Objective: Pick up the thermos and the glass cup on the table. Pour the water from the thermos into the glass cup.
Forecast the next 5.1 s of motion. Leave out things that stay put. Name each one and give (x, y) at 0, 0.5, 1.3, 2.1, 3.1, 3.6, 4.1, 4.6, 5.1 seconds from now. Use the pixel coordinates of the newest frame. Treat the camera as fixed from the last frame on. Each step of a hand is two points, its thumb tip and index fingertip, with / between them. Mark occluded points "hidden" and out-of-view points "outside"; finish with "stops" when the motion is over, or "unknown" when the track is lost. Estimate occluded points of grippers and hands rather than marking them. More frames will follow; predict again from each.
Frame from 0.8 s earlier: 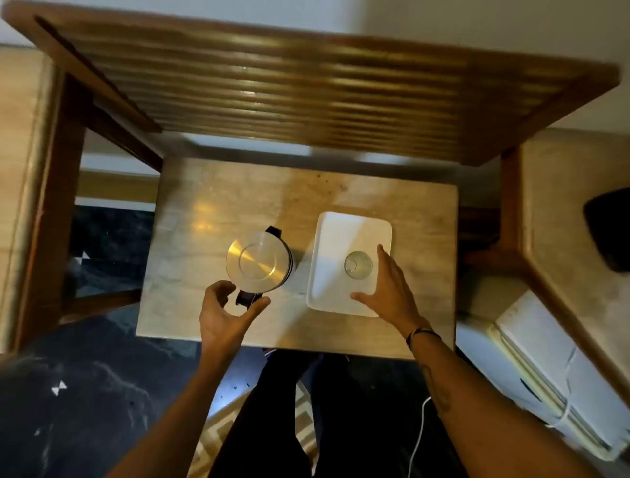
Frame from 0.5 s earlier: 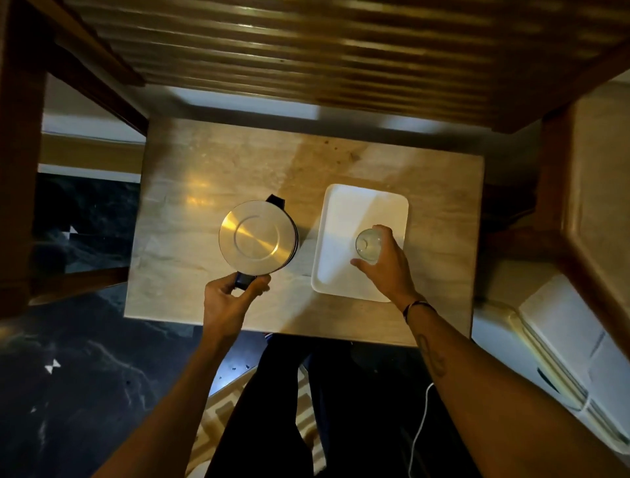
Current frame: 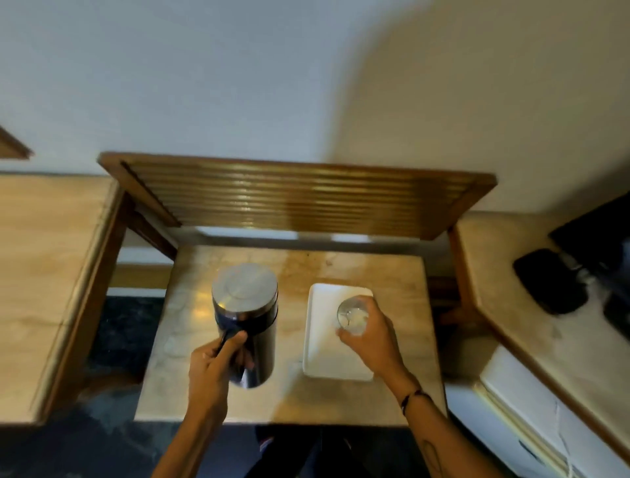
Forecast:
steel thermos with blue handle: (248, 327) (75, 210) hidden hidden hidden hidden hidden hidden (226, 42)
clear glass cup: (353, 316) (431, 216) hidden hidden hidden hidden hidden hidden outside
right hand: (339, 333)/(353, 303) (405, 241)/(449, 136) unknown

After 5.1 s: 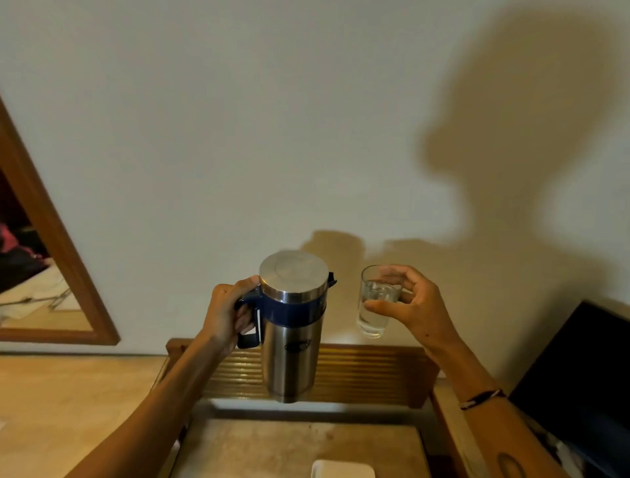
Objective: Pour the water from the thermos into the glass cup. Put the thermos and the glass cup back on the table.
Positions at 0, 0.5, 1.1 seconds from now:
steel thermos with blue handle: (292, 328) (279, 434) (275, 463)
clear glass cup: (377, 301) (352, 461) outside
left hand: (261, 284)/(250, 317) (263, 422)/(251, 451) (237, 458)/outside
right hand: (367, 312)/(380, 279) outside/(353, 444) outside

